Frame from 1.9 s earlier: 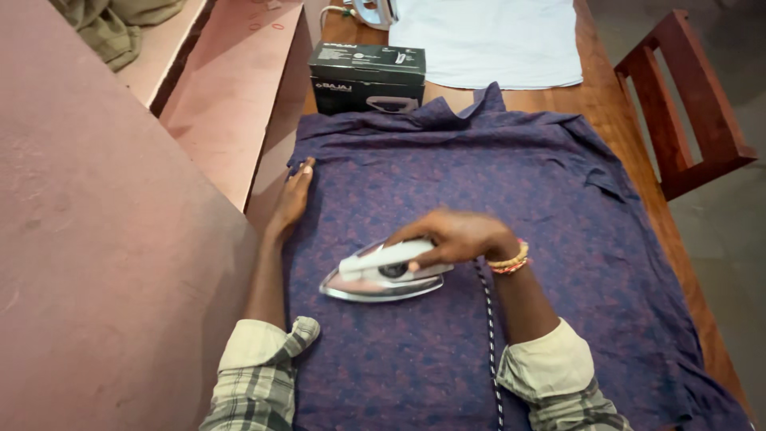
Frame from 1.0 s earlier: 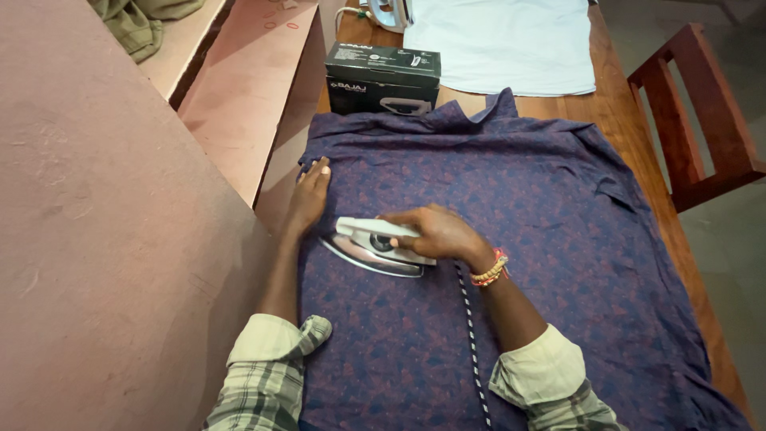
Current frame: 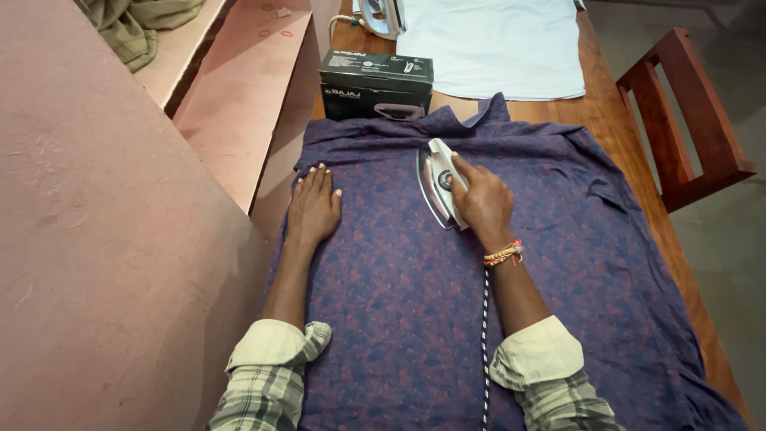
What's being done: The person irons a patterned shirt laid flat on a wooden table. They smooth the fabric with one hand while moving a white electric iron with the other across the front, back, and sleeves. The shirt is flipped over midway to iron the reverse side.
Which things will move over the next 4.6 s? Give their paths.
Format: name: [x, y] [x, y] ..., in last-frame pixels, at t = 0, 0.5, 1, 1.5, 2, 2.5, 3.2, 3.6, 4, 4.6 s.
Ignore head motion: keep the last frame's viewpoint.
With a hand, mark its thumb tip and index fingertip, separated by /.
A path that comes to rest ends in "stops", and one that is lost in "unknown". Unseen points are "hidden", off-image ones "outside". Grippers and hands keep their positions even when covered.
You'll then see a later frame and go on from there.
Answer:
white electric iron with black dial: [443, 184] [478, 185] [525, 168] [524, 199] [533, 195] [547, 192] [372, 319] [348, 269] [355, 241] [360, 226]
left hand: [337, 192]/[326, 171] [338, 192]/[326, 171] [337, 192]/[326, 170] [336, 192]/[325, 170] [335, 192]/[324, 170] [335, 188]/[325, 167] [313, 172]/[317, 161] [315, 170]/[318, 161] [315, 169]/[318, 159] [309, 165]/[319, 168]
right hand: [451, 180]/[453, 157] [485, 177]/[495, 153] [534, 162]/[552, 140] [531, 194]/[541, 176] [539, 194]/[555, 176] [552, 189]/[566, 173] [390, 310]/[361, 294] [363, 264]/[348, 237] [366, 234]/[357, 209] [382, 239]/[368, 201]

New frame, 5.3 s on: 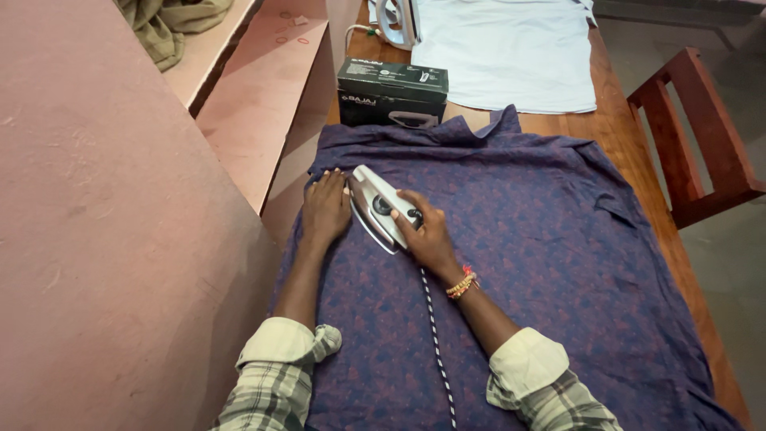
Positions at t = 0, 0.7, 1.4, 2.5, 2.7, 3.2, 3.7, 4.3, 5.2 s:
white electric iron with black dial: [382, 210] [429, 191] [439, 220] [436, 243] [451, 240] [474, 241] [502, 247] [524, 255] [602, 285]
right hand: [394, 215]/[398, 193] [439, 191]/[452, 174] [454, 229]/[465, 205] [448, 255]/[456, 230] [464, 252]/[473, 229] [484, 252]/[497, 228] [516, 255]/[528, 233] [538, 265]/[552, 245] [617, 297]/[640, 280]

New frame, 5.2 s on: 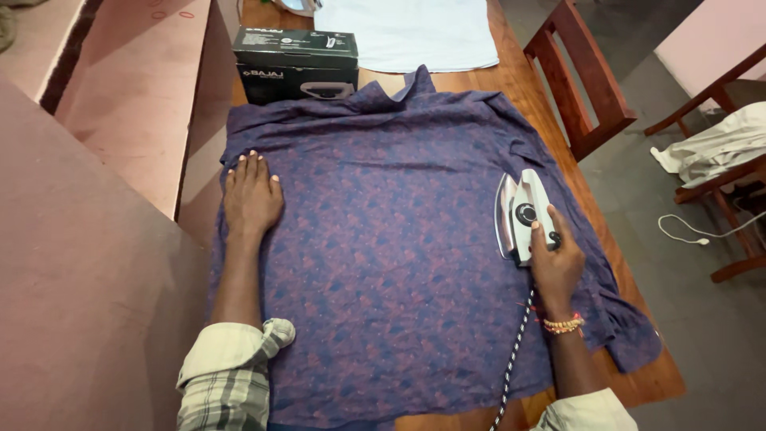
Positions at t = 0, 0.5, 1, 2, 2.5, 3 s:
white electric iron with black dial: [523, 217] [559, 222] [501, 251] [384, 280] [408, 270] [445, 262]
right hand: [537, 225]/[552, 206] [569, 227]/[589, 213] [522, 275]/[538, 247] [401, 301]/[409, 269] [421, 287]/[431, 257] [459, 280]/[471, 253]

